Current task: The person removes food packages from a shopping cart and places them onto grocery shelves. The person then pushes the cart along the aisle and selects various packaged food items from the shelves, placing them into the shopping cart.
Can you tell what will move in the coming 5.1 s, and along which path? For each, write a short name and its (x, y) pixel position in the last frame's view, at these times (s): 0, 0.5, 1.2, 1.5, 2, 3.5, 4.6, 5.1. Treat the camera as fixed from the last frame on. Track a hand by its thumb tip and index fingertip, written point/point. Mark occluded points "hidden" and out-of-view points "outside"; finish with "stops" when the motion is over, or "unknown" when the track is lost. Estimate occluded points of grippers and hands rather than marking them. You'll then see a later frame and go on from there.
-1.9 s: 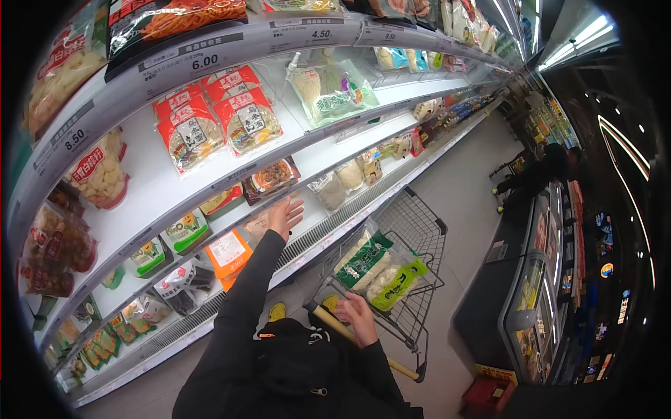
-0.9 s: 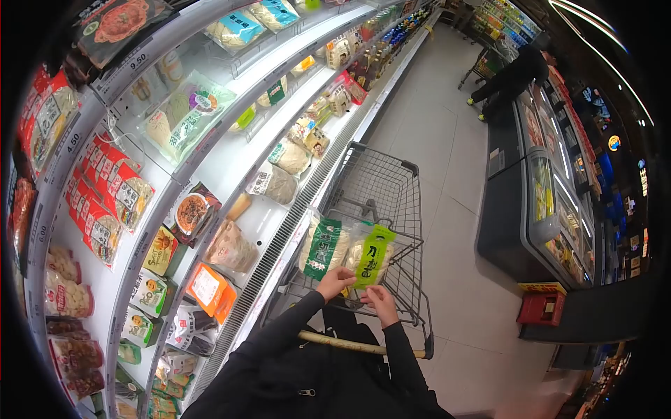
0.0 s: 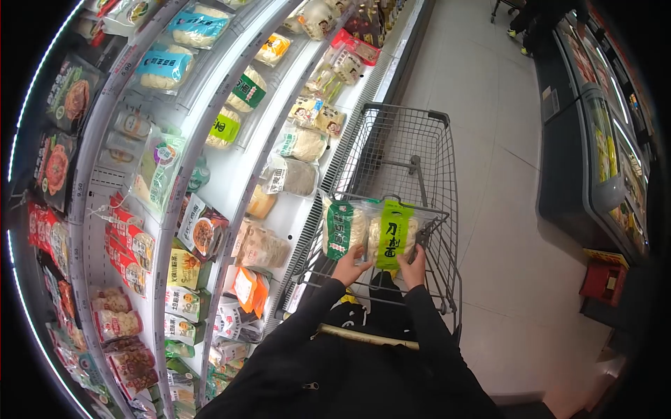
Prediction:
noodle pack with lime-green label: (392, 234) (403, 216) (401, 196) (425, 182) (406, 163) (270, 134) (247, 137) (245, 134)
left hand: (372, 263)/(361, 244) (382, 244)/(373, 224) (384, 218)/(373, 198) (390, 195)/(383, 180) (377, 175)/(377, 165) (278, 156)/(263, 156) (244, 147)/(231, 152) (338, 110)/(340, 110)
right hand: (398, 254)/(417, 243) (402, 241)/(423, 223) (414, 214)/(429, 200) (442, 196)/(444, 189) (426, 175)/(423, 172) (284, 141)/(278, 123) (265, 124)/(269, 108) (401, 113)/(397, 114)

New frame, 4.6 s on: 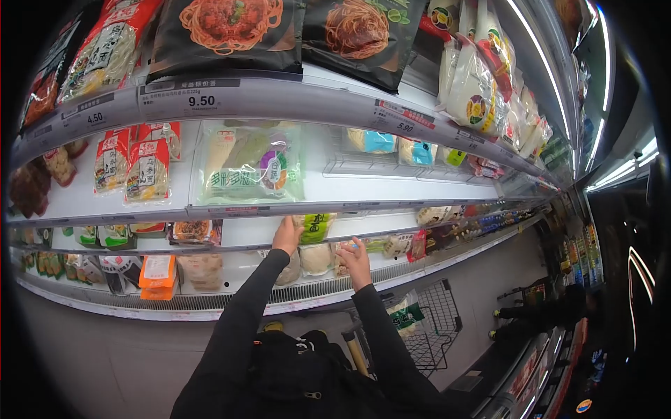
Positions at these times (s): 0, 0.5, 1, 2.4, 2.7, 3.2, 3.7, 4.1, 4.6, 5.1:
noodle pack with dark green label: (407, 315) (407, 315) (407, 315) (439, 347) (439, 353) (461, 350) (423, 327) (381, 269) (362, 227) (365, 222)
left hand: (302, 229)/(291, 215) (385, 316)/(385, 315) (390, 356)/(393, 344) (420, 348)/(422, 342) (420, 352)/(422, 347) (436, 360)/(442, 351) (414, 338)/(425, 313) (374, 280)/(369, 270) (351, 240)/(348, 218) (365, 242)/(360, 213)
right hand: (340, 252)/(352, 240) (399, 340)/(396, 337) (384, 353)/(386, 350) (441, 360)/(438, 355) (442, 365)/(440, 360) (461, 353)/(446, 334) (427, 333)/(413, 322) (390, 291)/(396, 277) (367, 232)/(390, 208) (375, 245)/(380, 230)

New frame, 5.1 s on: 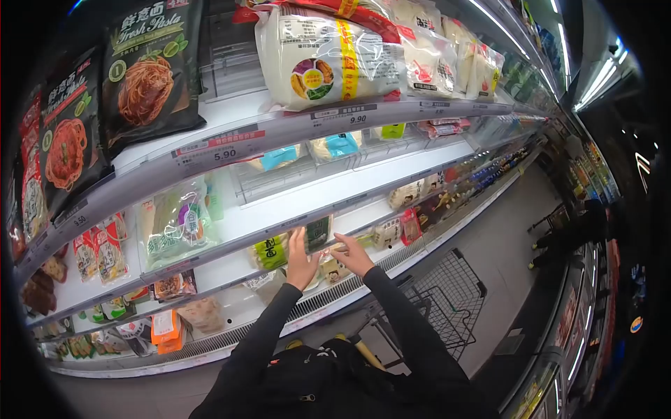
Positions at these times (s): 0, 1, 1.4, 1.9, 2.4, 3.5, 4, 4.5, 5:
left hand: (318, 254)/(303, 227) (381, 343)/(387, 333) (385, 341)/(383, 338) (406, 326)/(403, 321) (427, 307)/(426, 301) (474, 261)/(472, 258) (483, 251)/(481, 248) (493, 243)/(492, 239) (505, 238)/(504, 236)
right hand: (333, 253)/(336, 235) (412, 386)/(428, 376) (420, 380)/(420, 382) (432, 366)/(435, 367) (456, 345)/(457, 348) (493, 300)/(494, 302) (499, 291)/(499, 292) (507, 282)/(507, 283) (515, 276)/(515, 278)

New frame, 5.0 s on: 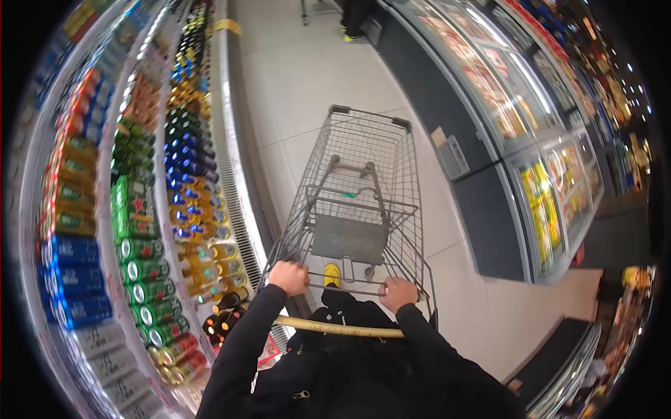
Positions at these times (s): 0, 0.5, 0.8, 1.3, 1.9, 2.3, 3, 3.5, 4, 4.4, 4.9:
left hand: (304, 283)/(300, 275) (312, 249)/(307, 247) (316, 232)/(315, 229) (349, 201)/(347, 198) (390, 212)/(388, 206) (410, 241)/(409, 234) (418, 294)/(424, 288) (424, 314)/(429, 312) (435, 333)/(439, 332) (441, 353)/(443, 350) (443, 373)/(446, 371)
right hand: (384, 286)/(387, 287) (384, 278)/(389, 274) (386, 273)/(391, 269) (396, 266)/(399, 266) (401, 290)/(400, 293) (391, 313)/(392, 316) (382, 355)/(380, 355) (382, 369)/(378, 369) (386, 379)/(383, 380) (391, 392)/(386, 392) (387, 402)/(384, 403)

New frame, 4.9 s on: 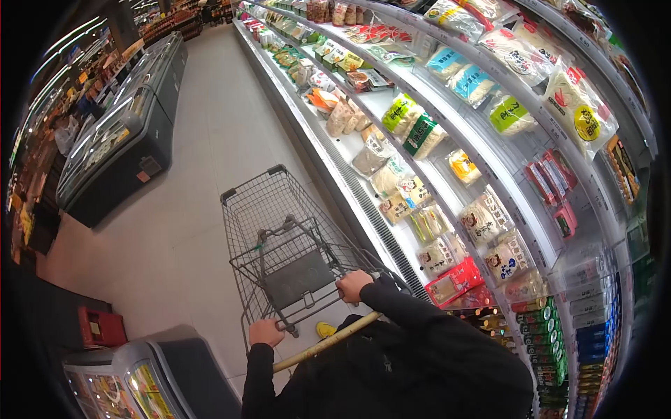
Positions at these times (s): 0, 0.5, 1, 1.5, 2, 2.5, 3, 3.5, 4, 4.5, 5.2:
left hand: (282, 330)/(276, 330) (278, 310)/(273, 310) (284, 296)/(277, 297) (284, 275)/(280, 275) (284, 260)/(281, 260) (284, 242)/(281, 242) (283, 231)/(278, 232) (279, 222)/(276, 221) (273, 209)/(270, 209) (265, 191)/(262, 190) (257, 170)/(254, 171)
right hand: (345, 293)/(346, 290) (347, 286)/(348, 283) (351, 275)/(354, 270) (353, 255)/(354, 251) (353, 241)/(355, 237) (352, 227)/(354, 223) (347, 212)/(348, 210) (341, 201)/(343, 200) (334, 191)/(335, 189) (323, 173)/(325, 170) (308, 150)/(310, 149)

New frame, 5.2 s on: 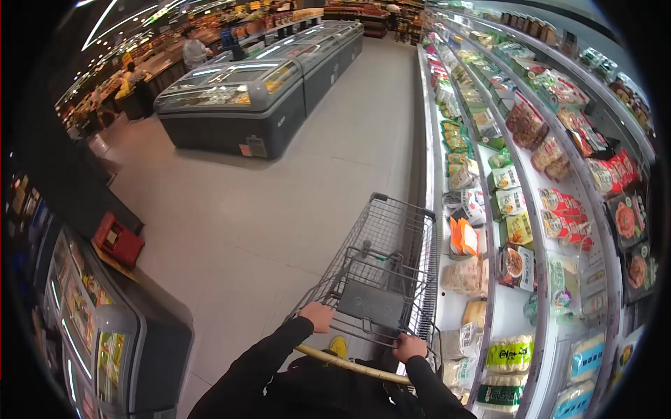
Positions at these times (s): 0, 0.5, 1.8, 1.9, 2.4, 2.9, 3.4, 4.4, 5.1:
left hand: (325, 327)/(324, 321) (328, 312)/(329, 309) (318, 334)/(320, 331) (316, 339)/(318, 337) (307, 372)/(307, 371) (297, 391)/(298, 389) outside unknown
right hand: (395, 344)/(398, 341) (399, 334)/(403, 332) (392, 360)/(396, 356) (389, 366)/(394, 362) (378, 405)/(382, 400) outside/(371, 414) outside unknown

